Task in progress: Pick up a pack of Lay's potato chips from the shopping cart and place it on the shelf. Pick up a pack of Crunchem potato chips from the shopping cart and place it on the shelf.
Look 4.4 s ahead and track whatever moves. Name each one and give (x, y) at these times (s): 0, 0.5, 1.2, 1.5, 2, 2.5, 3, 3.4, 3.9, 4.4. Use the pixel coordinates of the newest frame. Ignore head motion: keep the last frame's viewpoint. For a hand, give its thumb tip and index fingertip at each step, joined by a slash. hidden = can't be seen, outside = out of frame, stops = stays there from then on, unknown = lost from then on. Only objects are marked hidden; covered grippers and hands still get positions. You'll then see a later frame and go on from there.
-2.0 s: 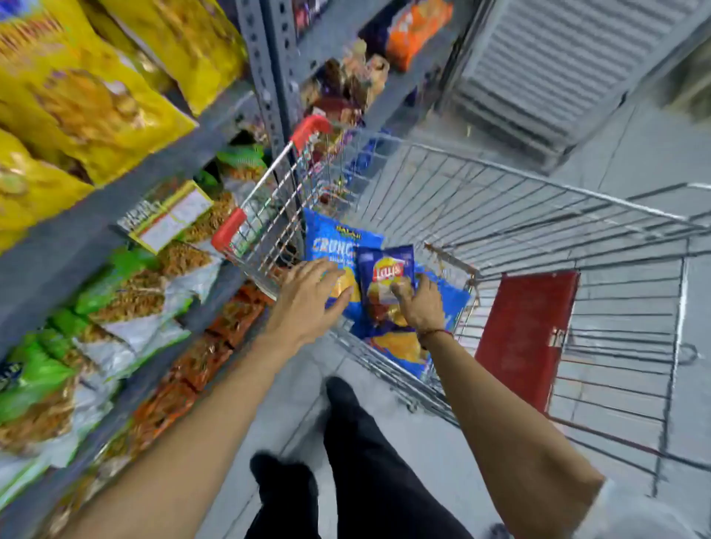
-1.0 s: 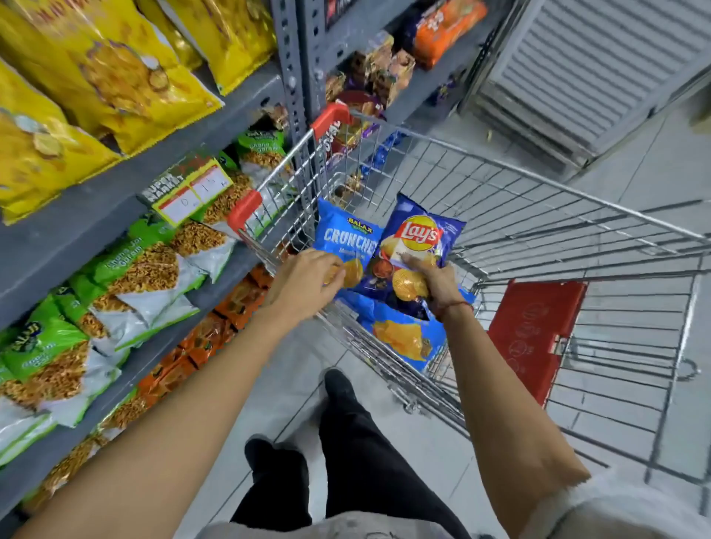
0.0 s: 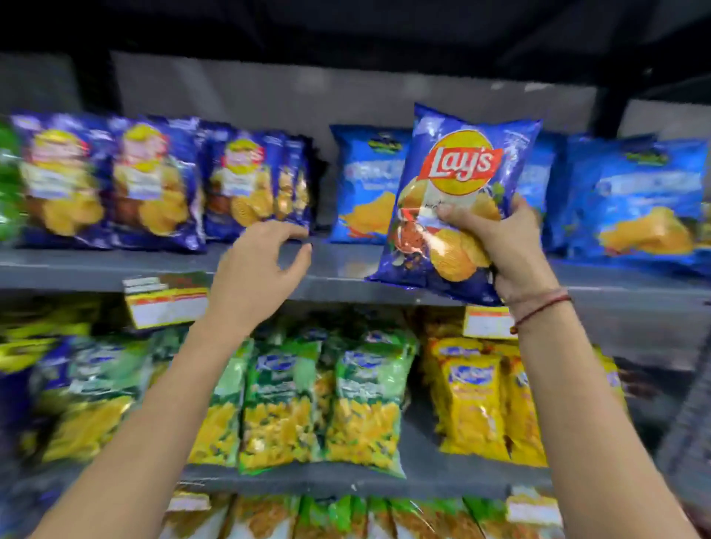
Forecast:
dark blue Lay's chips pack: (455, 203) (272, 188) (268, 202) stops
left hand: (306, 249)/(304, 237) (207, 269)/(196, 256) (206, 271)/(201, 260) (209, 264)/(199, 255) (473, 397)/(466, 386) outside outside outside outside outside
right hand: (437, 218)/(461, 192) (251, 185)/(283, 169) (248, 199)/(297, 185) (295, 198)/(327, 188) (548, 390)/(562, 380) outside outside outside outside outside

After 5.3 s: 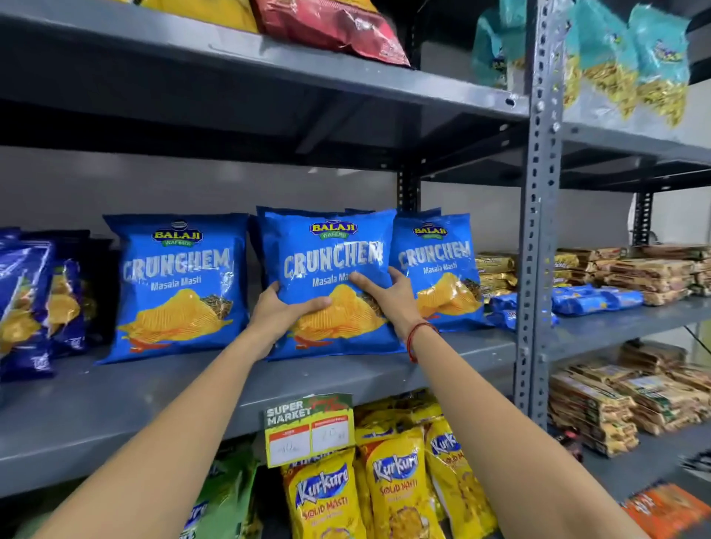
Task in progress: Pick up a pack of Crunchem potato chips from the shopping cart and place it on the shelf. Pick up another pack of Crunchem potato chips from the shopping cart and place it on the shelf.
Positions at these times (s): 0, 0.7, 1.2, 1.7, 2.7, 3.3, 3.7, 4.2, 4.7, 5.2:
dark blue Lay's chips pack: (18, 309) (18, 309) (18, 309) (18, 309) (18, 309) (18, 309) (18, 309) (18, 309) (18, 309) outside
blue Balaji Crunchem chips pack: outside outside outside outside outside (524, 356) (272, 258) (163, 293) (170, 301) (180, 303)
left hand: (334, 299)/(306, 284) (385, 322)/(368, 292) outside outside outside (503, 398)/(465, 355) (239, 299)/(220, 270) (131, 311)/(116, 293) (113, 337)/(68, 301) outside
right hand: (349, 275)/(372, 267) (430, 313)/(445, 301) outside outside outside (544, 366)/(560, 351) (276, 257)/(315, 243) (163, 276)/(204, 271) (188, 282)/(248, 267) outside/(2, 329)

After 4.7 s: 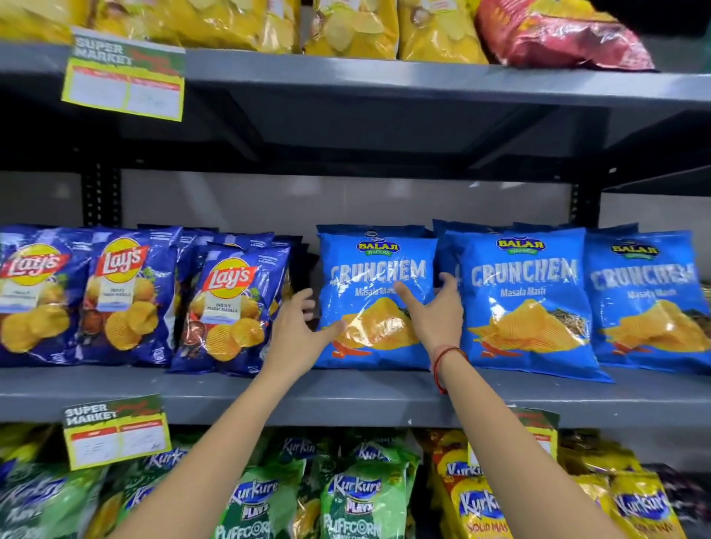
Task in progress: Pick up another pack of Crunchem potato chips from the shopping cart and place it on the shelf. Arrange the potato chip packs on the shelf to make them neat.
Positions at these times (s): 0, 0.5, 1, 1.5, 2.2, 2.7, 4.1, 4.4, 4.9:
left hand: (346, 321)/(313, 289) (200, 354)/(171, 332) (182, 372)/(166, 382) (179, 374)/(166, 384) (179, 374)/(168, 383) (177, 376)/(165, 382) (355, 273)/(322, 262) (416, 268)/(394, 238) (516, 290)/(465, 281)
right hand: (396, 283)/(437, 274) (227, 328)/(272, 304) (215, 332)/(259, 296) (217, 334)/(264, 306) (214, 336)/(261, 308) (219, 325)/(269, 304) (398, 283)/(427, 276) (439, 270)/(469, 250) (552, 268)/(568, 279)

